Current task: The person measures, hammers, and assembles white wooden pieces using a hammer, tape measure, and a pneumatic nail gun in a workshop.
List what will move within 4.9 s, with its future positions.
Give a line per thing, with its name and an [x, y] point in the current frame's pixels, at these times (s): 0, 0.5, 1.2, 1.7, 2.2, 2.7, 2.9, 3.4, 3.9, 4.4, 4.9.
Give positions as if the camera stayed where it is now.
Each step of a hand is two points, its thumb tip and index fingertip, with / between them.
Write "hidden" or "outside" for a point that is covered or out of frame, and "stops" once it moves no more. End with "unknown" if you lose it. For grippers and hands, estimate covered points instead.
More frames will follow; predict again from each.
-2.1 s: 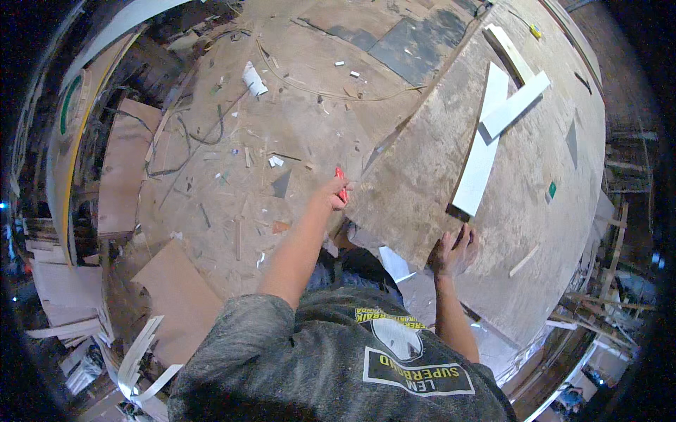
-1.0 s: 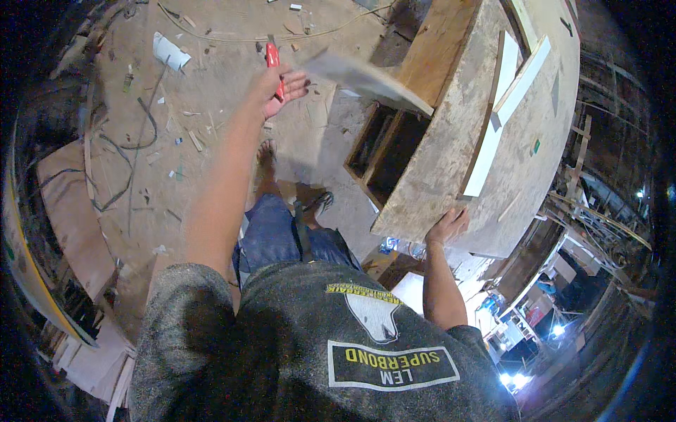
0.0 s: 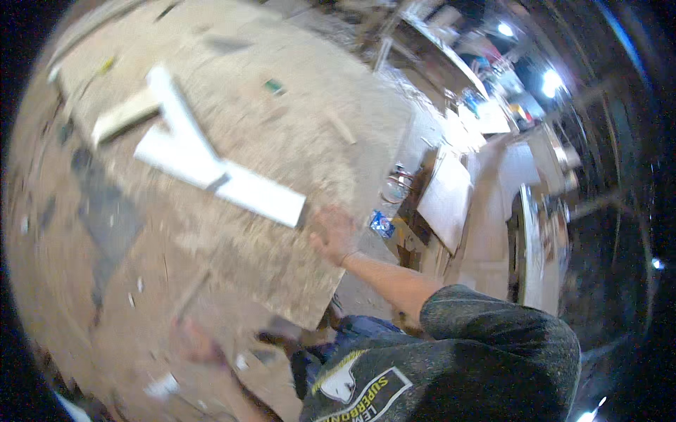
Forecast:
orange pneumatic nail gun with hose: hidden [394, 172] [394, 172] [394, 172] [394, 172] [394, 172] [394, 172] [388, 172] [389, 161] [410, 132] [448, 107]
left hand: [197, 309]/[184, 305] [196, 326]/[186, 333] [309, 275]/[297, 272] [380, 142]/[373, 134] [399, 111]/[387, 103] [392, 103]/[383, 91] [391, 102]/[384, 90] [394, 101]/[390, 89] [385, 109]/[380, 98] [393, 105]/[382, 98] [411, 140]/[410, 135]
right hand: [316, 236]/[321, 213] [305, 240]/[313, 215] [417, 279]/[415, 278] [421, 289]/[420, 293] [426, 255]/[426, 261] [415, 196]/[414, 198] [403, 183]/[402, 184] [395, 182]/[390, 182] [396, 172]/[391, 172] [418, 141]/[415, 141] [453, 120]/[450, 116]

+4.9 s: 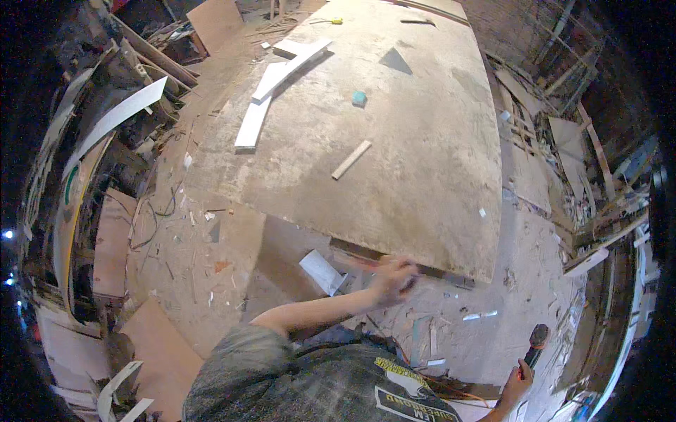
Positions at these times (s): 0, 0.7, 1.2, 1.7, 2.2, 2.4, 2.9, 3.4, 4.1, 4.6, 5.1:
orange pneumatic nail gun with hose: [534, 348] [457, 170] stops
long narrow white board: [292, 70] [292, 70] [292, 70] [298, 64] [297, 105] stops
short white board: [295, 47] [295, 47] [295, 47] [295, 47] [295, 47] [307, 56] [306, 40] [237, 65] [155, 244] [158, 255] [169, 185]
short white board: [288, 54] [288, 54] [288, 54] [288, 54] [288, 54] [304, 62] [300, 40] [225, 66] [146, 262] [157, 274] [165, 197]
small green box: [359, 99] [359, 99] [359, 99] [359, 99] [359, 99] [359, 99] [359, 99] [359, 99] [361, 99] [303, 202] hidden
small thin wooden strip: [352, 159] [352, 159] [352, 159] [352, 159] [352, 159] [352, 159] [352, 159] [352, 159] [351, 108] [311, 193] hidden
left hand: [413, 283]/[416, 274] [262, 242]/[258, 239] [237, 136]/[234, 133] [288, 93]/[276, 82] [290, 68]/[302, 40] [292, 66]/[313, 46] [302, 46]/[304, 33] [229, 54]/[221, 45] [134, 245]/[123, 248] [150, 259]/[132, 259] [136, 181]/[146, 175]
right hand: [516, 369]/[520, 361] [458, 193]/[453, 186] [389, 192]/[398, 180] [361, 176]/[379, 163] [359, 175]/[377, 165] [360, 175]/[377, 166] [357, 175]/[375, 163] [349, 168]/[370, 159] [359, 106]/[362, 101] [315, 198]/[316, 192] [214, 216]/[220, 186]

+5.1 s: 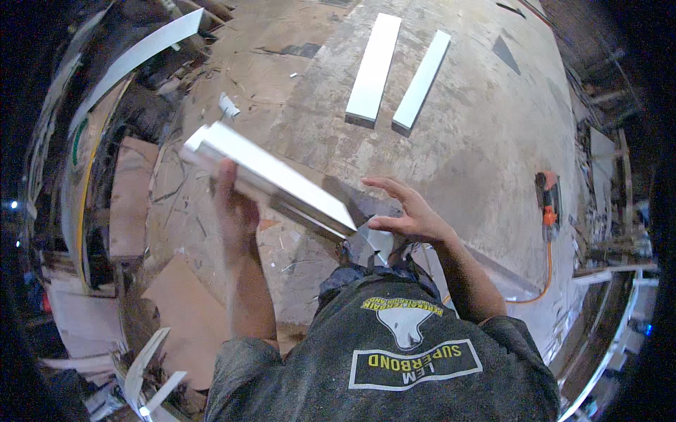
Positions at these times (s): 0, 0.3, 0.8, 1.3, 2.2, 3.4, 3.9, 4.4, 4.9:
short white board: [280, 174] [360, 177] [490, 203] [513, 200] [515, 186] [501, 180] [514, 189] [504, 188] [507, 199]
short white board: [266, 188] [344, 185] [419, 192] [467, 185] [480, 161] [464, 157] [452, 158] [449, 160] [450, 164]
left hand: [219, 168]/[224, 151] [315, 137]/[334, 131] [408, 136]/[435, 151] [462, 143]/[465, 152] [467, 115]/[482, 130] [454, 128]/[459, 148] [441, 127]/[444, 148] [432, 128]/[436, 149] [433, 133]/[435, 154]
right hand: [369, 229]/[366, 182] [367, 263]/[383, 201] [471, 246]/[480, 232] [515, 227]/[495, 222] [476, 204]/[466, 199] [483, 219]/[507, 208] [513, 220]/[496, 208] [495, 217]/[488, 210] [505, 221]/[490, 216]

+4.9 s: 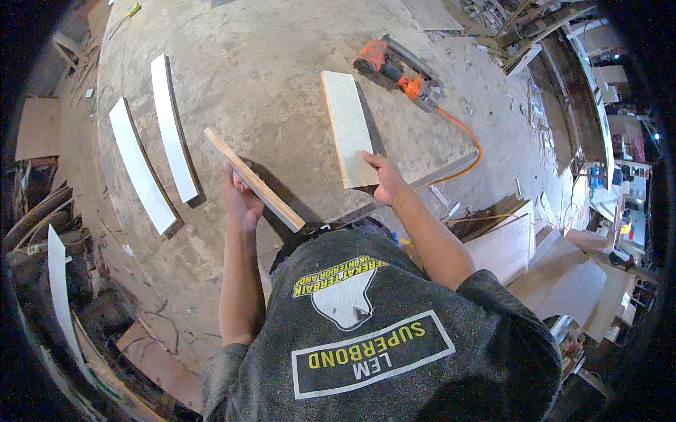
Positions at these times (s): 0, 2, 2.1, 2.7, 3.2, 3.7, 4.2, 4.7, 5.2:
long narrow white board: [172, 129] [172, 129] [172, 129] [172, 129] [172, 129] [175, 124] [172, 168] [199, 164] [375, 129]
short white board: [349, 129] [356, 111] [354, 109] [337, 106] [335, 102] [340, 99] stops
short white board: [254, 180] [253, 157] [254, 154] [240, 142] stops
left hand: [223, 163]/[245, 172] [263, 160]/[257, 151] [264, 158]/[257, 147] [253, 149]/[236, 135] [223, 174]/[196, 174] [202, 167]/[173, 161] [199, 216]/[202, 210] [258, 255]/[241, 224] [332, 247]/[315, 217]
right hand: [367, 150]/[351, 154] [376, 138]/[366, 145] [374, 138]/[366, 146] [343, 147]/[349, 147] [352, 141]/[363, 132] [383, 134]/[399, 123] [305, 177]/[308, 156] [218, 190]/[227, 148] [415, 84]/[377, 93]

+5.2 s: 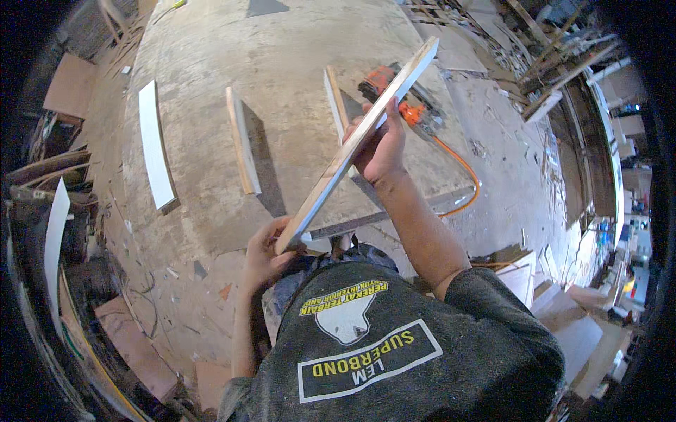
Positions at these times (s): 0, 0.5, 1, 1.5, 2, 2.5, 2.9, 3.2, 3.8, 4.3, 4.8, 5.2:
long narrow white board: [356, 141] [362, 169] [353, 178] [333, 190] [332, 188] [331, 184] [316, 186] [314, 187] [316, 178] [305, 169] [208, 195] [226, 240]
left hand: [302, 251]/[292, 220] [263, 254]/[274, 238] [250, 265]/[257, 242] [249, 268]/[242, 233] [250, 259]/[249, 225] [254, 260]/[253, 222] [240, 257]/[243, 228] [250, 253]/[254, 235] [262, 245]/[260, 225] [242, 244]/[242, 227] [255, 254]/[253, 244] [277, 253]/[270, 224]
right hand: [398, 100]/[363, 109] [419, 133]/[377, 130] [403, 157]/[360, 146] [392, 154]/[365, 142] [387, 161]/[364, 139] [379, 156]/[360, 136] [345, 159]/[331, 153] [329, 163]/[327, 161] [298, 193]/[308, 182] [326, 193]/[324, 172] [293, 243]/[289, 232] [316, 243]/[309, 231]

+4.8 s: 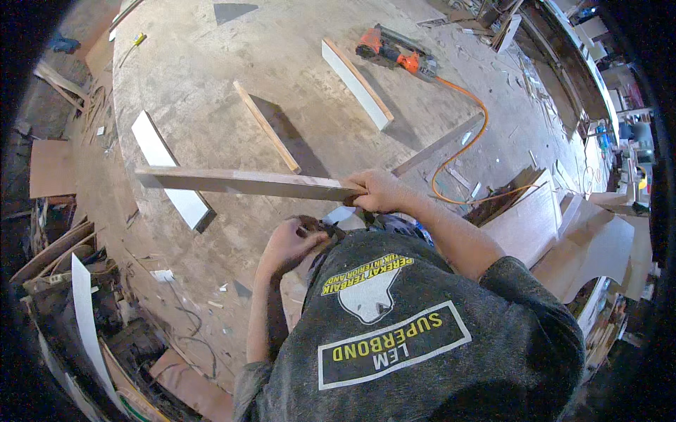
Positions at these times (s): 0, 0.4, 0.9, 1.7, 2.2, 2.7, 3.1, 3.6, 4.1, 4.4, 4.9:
long narrow white board: [251, 184] [283, 225] [314, 195] [313, 182] [316, 180] [321, 170] stops
short white board: [357, 84] [357, 84] [357, 84] [356, 83] [352, 84] [349, 86] [349, 86] [344, 87] [342, 90] stops
left hand: [319, 227]/[312, 220] [350, 210]/[332, 186] [365, 178]/[353, 166] [371, 145]/[361, 137] [372, 133]/[366, 137] [380, 125]/[366, 134] [373, 128]/[361, 141] [369, 128]/[358, 142] [372, 126]/[361, 140] [370, 129]/[360, 143] [368, 133]/[356, 148]
right hand: [354, 203]/[345, 195] [374, 197]/[363, 190] [407, 136]/[402, 118] [386, 139]/[380, 113] [386, 137]/[378, 119] [390, 139]/[379, 125] [389, 137]/[382, 124] [388, 134]/[381, 125] [386, 137]/[381, 126] [386, 137]/[381, 129] [394, 71]/[397, 63]

